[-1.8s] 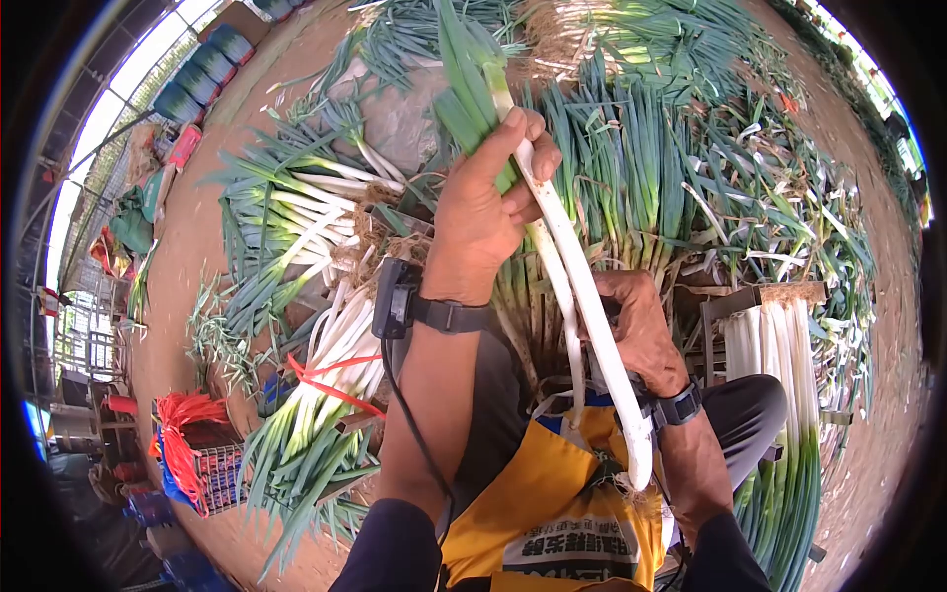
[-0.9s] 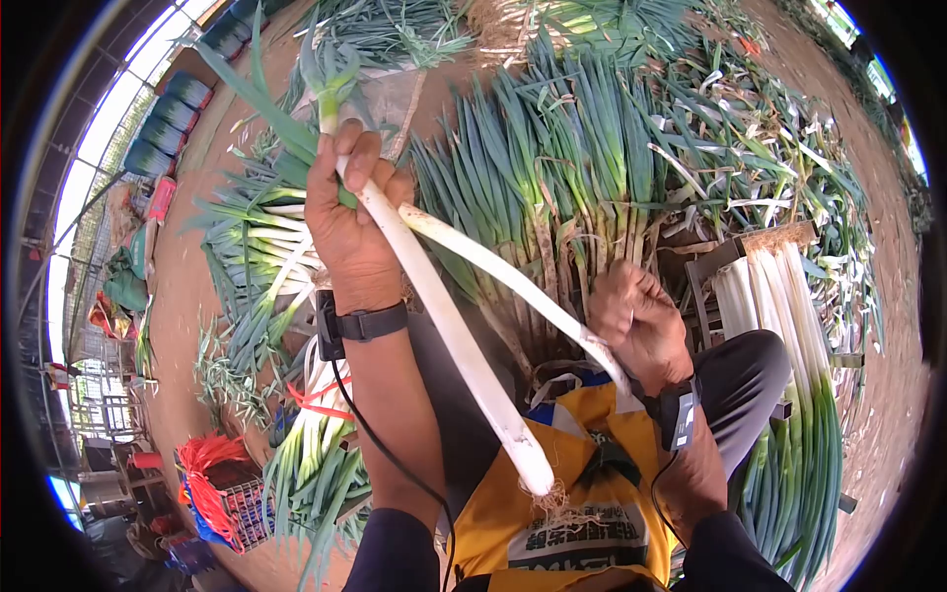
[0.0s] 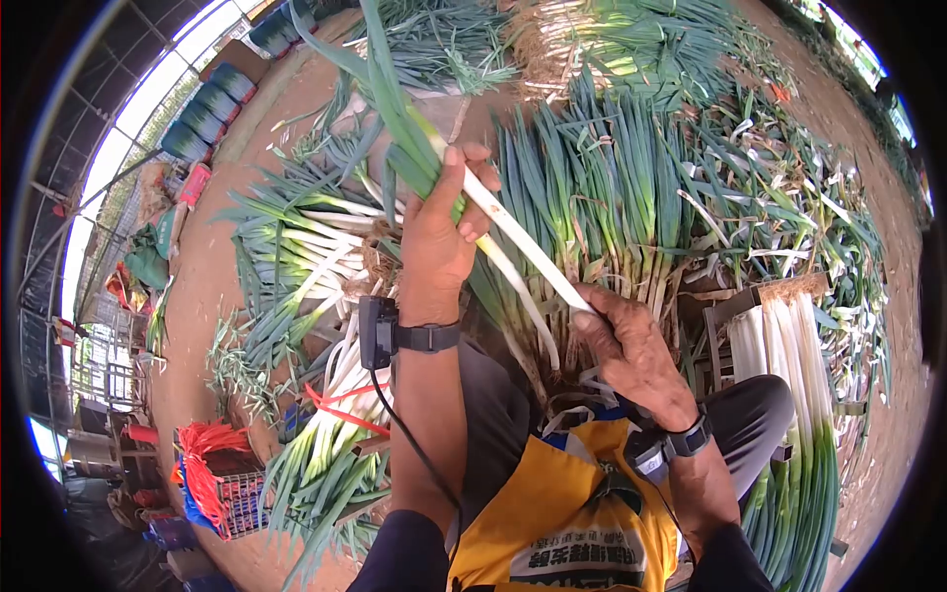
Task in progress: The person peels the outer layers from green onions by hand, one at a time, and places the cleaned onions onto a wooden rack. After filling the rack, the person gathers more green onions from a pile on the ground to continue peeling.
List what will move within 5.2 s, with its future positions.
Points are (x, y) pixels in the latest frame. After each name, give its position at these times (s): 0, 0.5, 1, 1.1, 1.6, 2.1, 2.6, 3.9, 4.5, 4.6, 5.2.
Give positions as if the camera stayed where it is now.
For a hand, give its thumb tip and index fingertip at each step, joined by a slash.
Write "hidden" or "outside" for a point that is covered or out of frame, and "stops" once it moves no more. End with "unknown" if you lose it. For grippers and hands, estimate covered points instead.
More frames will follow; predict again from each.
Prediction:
pair of thin peeled green onions: (476, 204) (484, 225) (462, 232) (458, 225) (304, 285) (319, 399) hidden hidden hidden hidden hidden
left hand: (453, 152)/(475, 159) (413, 158)/(434, 168) (385, 170)/(402, 171) (377, 174)/(404, 173) (232, 263)/(242, 277) (294, 416)/(281, 416) (314, 347)/(338, 340) (507, 191)/(510, 202) (480, 186)/(511, 167) (463, 185)/(499, 159) (505, 201)/(523, 182)
right hand: (581, 322)/(570, 295) (591, 334)/(587, 330) (609, 369)/(601, 368) (615, 377)/(604, 378) (690, 322)/(686, 341) (644, 348)/(645, 355) (576, 354)/(579, 352) (611, 425)/(616, 400) (554, 256)/(569, 237) (554, 233)/(565, 226) (579, 236)/(573, 227)

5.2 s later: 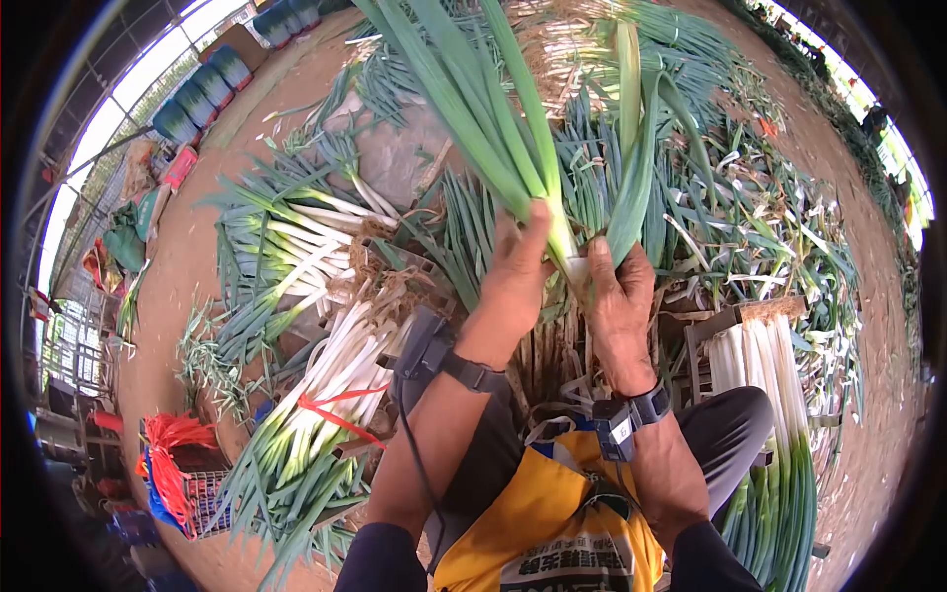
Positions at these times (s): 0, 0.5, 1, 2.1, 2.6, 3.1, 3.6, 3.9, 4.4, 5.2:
pair of long leafy green onions: (556, 237) (460, 235) (414, 220) (458, 221) (550, 253) (526, 247) (461, 236) (484, 232) (511, 246) (489, 262)
left hand: (537, 202)/(544, 188) (460, 182)/(458, 197) (401, 165)/(404, 175) (430, 164)/(475, 156) (530, 178)/(593, 191) (505, 179)/(549, 194) (412, 174)/(475, 171) (423, 168)/(515, 165) (428, 183)/(547, 203) (395, 200)/(474, 208)
right hand: (596, 244)/(587, 236) (566, 357)/(562, 348) (579, 418)/(587, 415) (734, 241)/(741, 229) (559, 245)/(564, 220) (584, 274)/(587, 248) (696, 354)/(689, 351) (768, 228)/(776, 204) (567, 342)/(559, 328) (628, 318)/(621, 319)

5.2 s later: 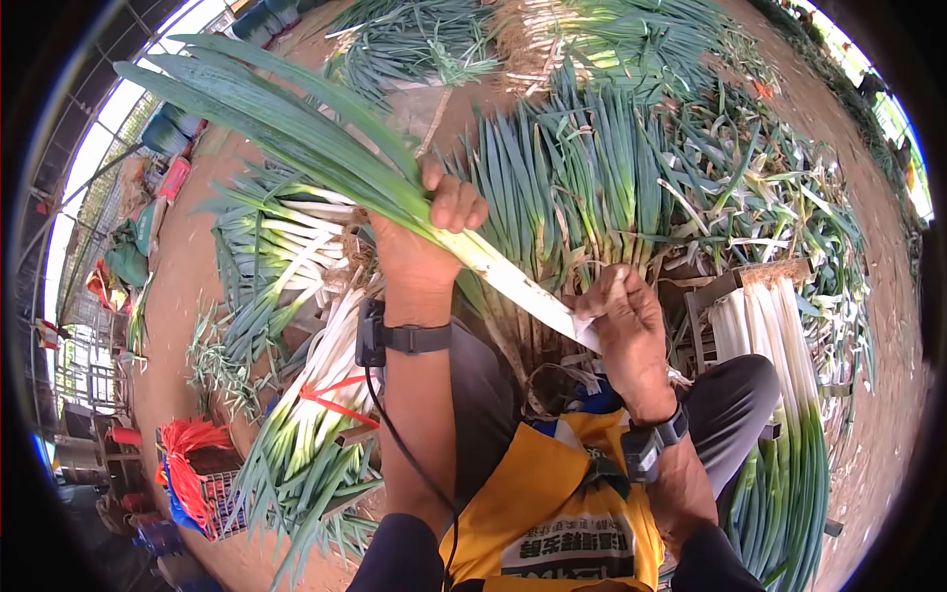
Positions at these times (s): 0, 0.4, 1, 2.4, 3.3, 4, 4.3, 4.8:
pair of long leafy green onions: (448, 237) (404, 245) (382, 250) (479, 217) (503, 228) (516, 225) (518, 233) (474, 229)
left hand: (347, 186)/(427, 184) (325, 180)/(363, 195) (289, 199)/(336, 201) (450, 167)/(470, 162) (507, 190)/(509, 175) (521, 210)/(513, 179) (516, 202)/(522, 165) (471, 183)/(460, 168)
right hand: (607, 286)/(600, 288) (716, 296)/(712, 288) (670, 311)/(681, 307) (556, 290)/(553, 264) (543, 258)/(532, 213) (547, 246)/(536, 213) (574, 239)/(568, 225) (607, 352)/(603, 348)

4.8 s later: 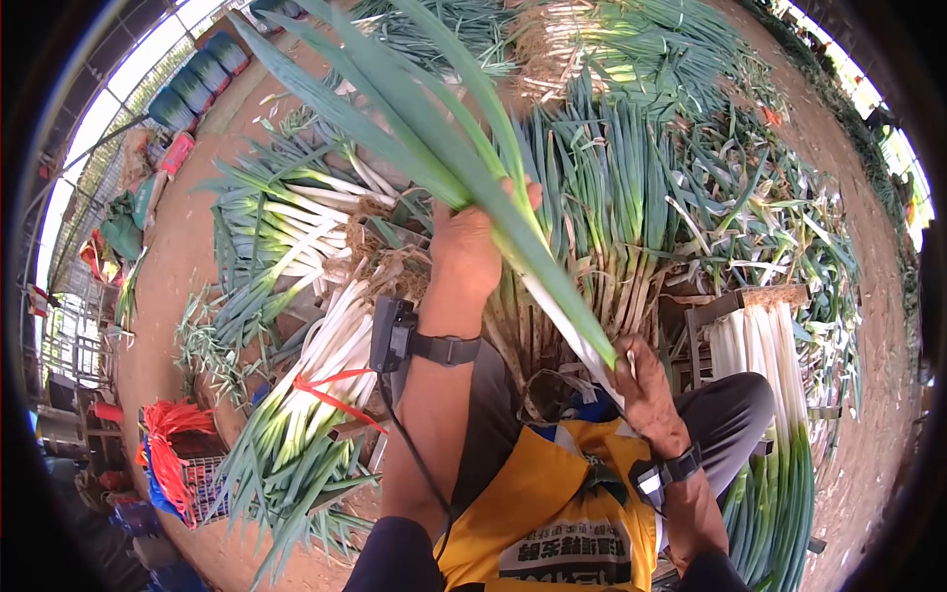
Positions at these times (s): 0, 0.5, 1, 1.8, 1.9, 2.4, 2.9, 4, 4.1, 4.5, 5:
pair of long leafy green onions: (503, 229) (451, 217) (416, 195) (478, 224) (478, 233) (446, 232) (445, 228) (551, 204) (569, 199) (703, 237) hidden
left hand: (506, 182)/(495, 167) (431, 167)/(420, 151) (402, 156)/(375, 143) (410, 163)/(488, 156) (409, 161)/(487, 157) (359, 163)/(433, 147) (355, 167)/(412, 142) (419, 168)/(475, 149) (457, 152)/(503, 148) (680, 239)/(698, 233) (700, 301)/(694, 310)
right hand: (620, 362)/(617, 358) (637, 449)/(636, 443) (721, 310)/(722, 297) (525, 295)/(525, 278) (529, 296)/(533, 287) (608, 360)/(608, 365) (708, 291)/(722, 257) (590, 388)/(590, 348) (629, 302)/(612, 278) (760, 240)/(747, 237) unknown

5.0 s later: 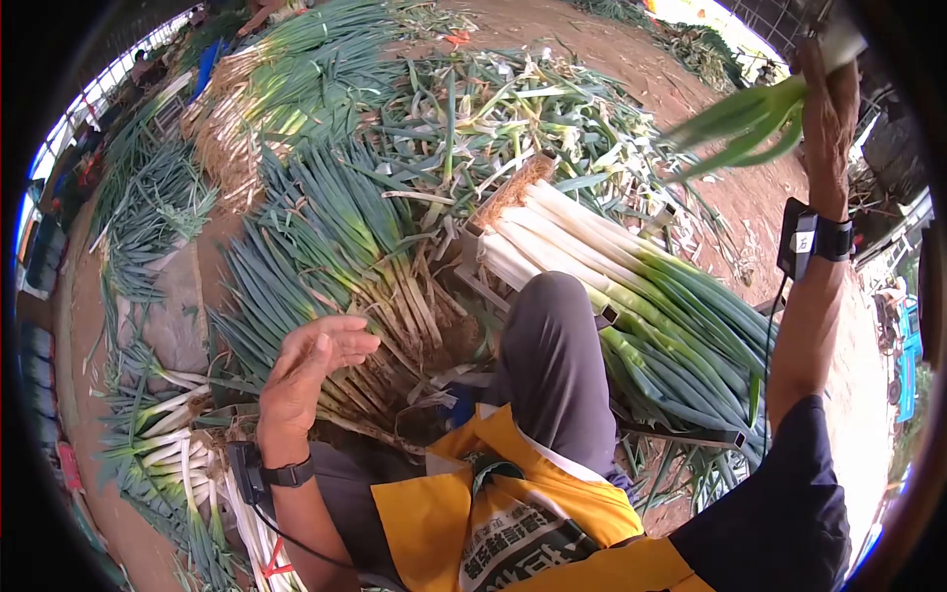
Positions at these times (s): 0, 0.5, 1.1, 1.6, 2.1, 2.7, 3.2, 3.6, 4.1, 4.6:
pair of long leafy green onions: (792, 96) (646, 262) (653, 254) (664, 245) (648, 246) (617, 249) hidden hidden hidden hidden
thick green onion with broad leaves: hidden hidden hidden hidden hidden hidden hidden (321, 416) (229, 353) (180, 356)
left hand: (325, 334)/(359, 324) (342, 320)/(366, 321) (451, 278)/(455, 288) (570, 231)/(558, 213) (581, 238)/(573, 201) (481, 222)/(469, 205) (221, 311)/(231, 305) (185, 336)/(194, 342) (182, 337)/(203, 348) (149, 348)/(155, 325)
right hand: (802, 44)/(805, 39) (642, 278)/(640, 253) (646, 288)/(651, 257) (672, 283)/(675, 260) (664, 283)/(663, 255) (663, 281)/(657, 254) (377, 376)/(377, 369) (393, 449)/(390, 430) (338, 367)/(346, 360) (329, 415)/(313, 399)

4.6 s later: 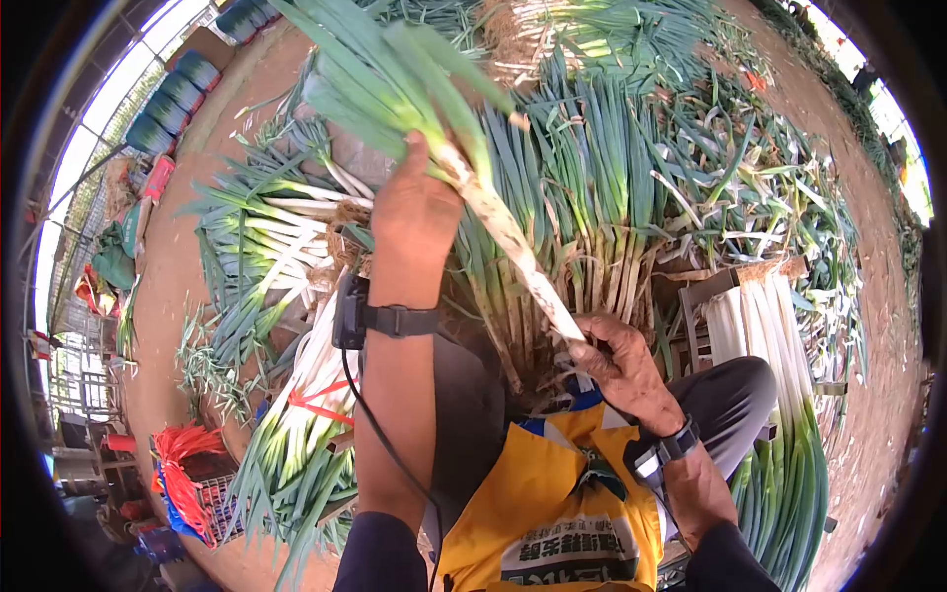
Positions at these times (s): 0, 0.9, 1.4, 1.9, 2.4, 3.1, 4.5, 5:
thick green onion with broad leaves: (456, 170) (479, 166) (401, 183) (394, 175) (528, 201) (512, 223) (435, 197) (479, 214)
left hand: (418, 133)/(438, 116) (450, 127)/(482, 134) (340, 138)/(391, 140) (347, 131)/(402, 116) (505, 140)/(523, 142) (494, 150)/(518, 148) (407, 129)/(424, 144) (456, 144)/(484, 155)
right hand: (574, 351)/(566, 323) (500, 213)/(509, 199) (526, 373)/(523, 362) (709, 236)/(722, 220) (529, 227)/(542, 181) (511, 250)/(532, 234) (562, 369)/(548, 361) (511, 275)/(519, 249)

